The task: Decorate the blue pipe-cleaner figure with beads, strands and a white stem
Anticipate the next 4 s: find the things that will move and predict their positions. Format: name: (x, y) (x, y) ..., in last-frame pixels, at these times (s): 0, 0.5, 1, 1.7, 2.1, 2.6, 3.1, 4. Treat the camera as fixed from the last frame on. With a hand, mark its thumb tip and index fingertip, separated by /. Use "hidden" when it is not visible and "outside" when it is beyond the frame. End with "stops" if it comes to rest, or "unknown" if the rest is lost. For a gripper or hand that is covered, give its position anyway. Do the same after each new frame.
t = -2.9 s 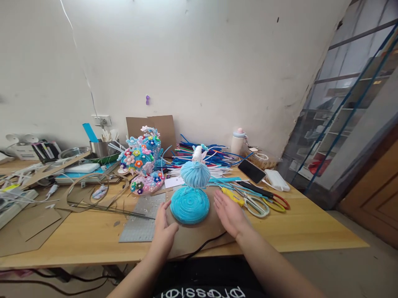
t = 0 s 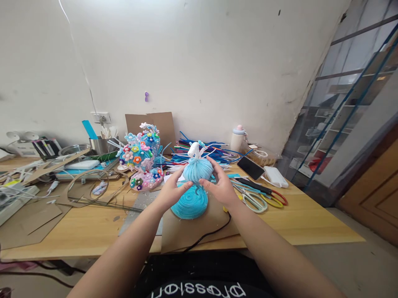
left hand: (194, 182)/(189, 165) (192, 156)/(192, 145) (189, 155)/(191, 144) (195, 154)/(195, 152) stops
right hand: (200, 179)/(206, 157) (198, 181)/(205, 159) (204, 155)/(204, 156) (196, 155)/(196, 157) (197, 154)/(195, 155) (199, 153)/(197, 155) (198, 155)/(195, 158) (193, 155)/(194, 159)

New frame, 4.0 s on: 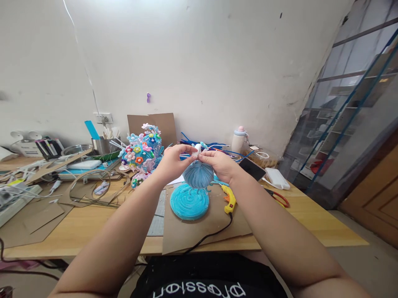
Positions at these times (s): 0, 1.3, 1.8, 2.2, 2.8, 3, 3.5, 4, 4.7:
right hand: (195, 156)/(195, 160) (196, 158)/(195, 159) (199, 151)/(196, 149) (195, 150)/(191, 150) (193, 153)/(192, 150) (194, 152)/(193, 152) (197, 150)/(196, 153) stops

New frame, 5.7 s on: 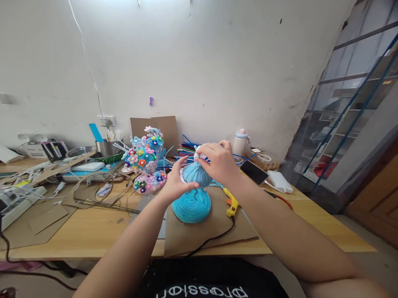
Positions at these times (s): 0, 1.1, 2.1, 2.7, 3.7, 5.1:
left hand: (200, 184)/(189, 157) (164, 172)/(170, 169) (172, 187)/(171, 186) (172, 188)/(170, 186) (176, 189)/(176, 189) (184, 207)/(185, 197)
right hand: (198, 156)/(197, 156) (226, 178)/(221, 173) (222, 191)/(217, 190) (221, 190)/(216, 192) (216, 184)/(211, 182) (220, 189)/(215, 184)

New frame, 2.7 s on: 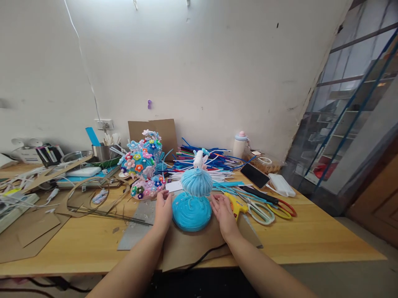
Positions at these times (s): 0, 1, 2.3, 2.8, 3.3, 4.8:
left hand: (171, 193)/(168, 192) (175, 195)/(175, 194) (183, 214)/(184, 203) (193, 221)/(196, 206) (193, 222)/(195, 207) (179, 214)/(176, 201)
right hand: (222, 196)/(217, 198) (217, 190)/(211, 187) (220, 195)/(215, 188) (194, 218)/(190, 206) (200, 214)/(195, 221) (221, 211)/(222, 229)

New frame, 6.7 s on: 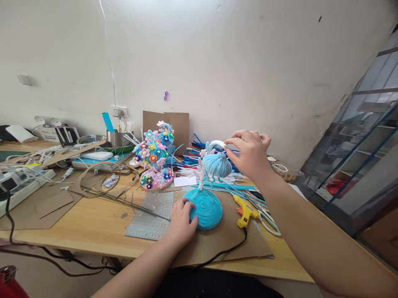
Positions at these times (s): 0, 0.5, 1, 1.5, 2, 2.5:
left hand: (194, 216)/(195, 208) (196, 213)/(199, 203) (204, 196)/(210, 184) (204, 196)/(209, 182) (205, 196)/(209, 185) (202, 195)/(206, 182)
right hand: (226, 146)/(225, 145) (224, 145)/(222, 144) (222, 145)/(221, 144) (223, 148)/(221, 146) (242, 169)/(238, 160) (217, 226)/(210, 230)

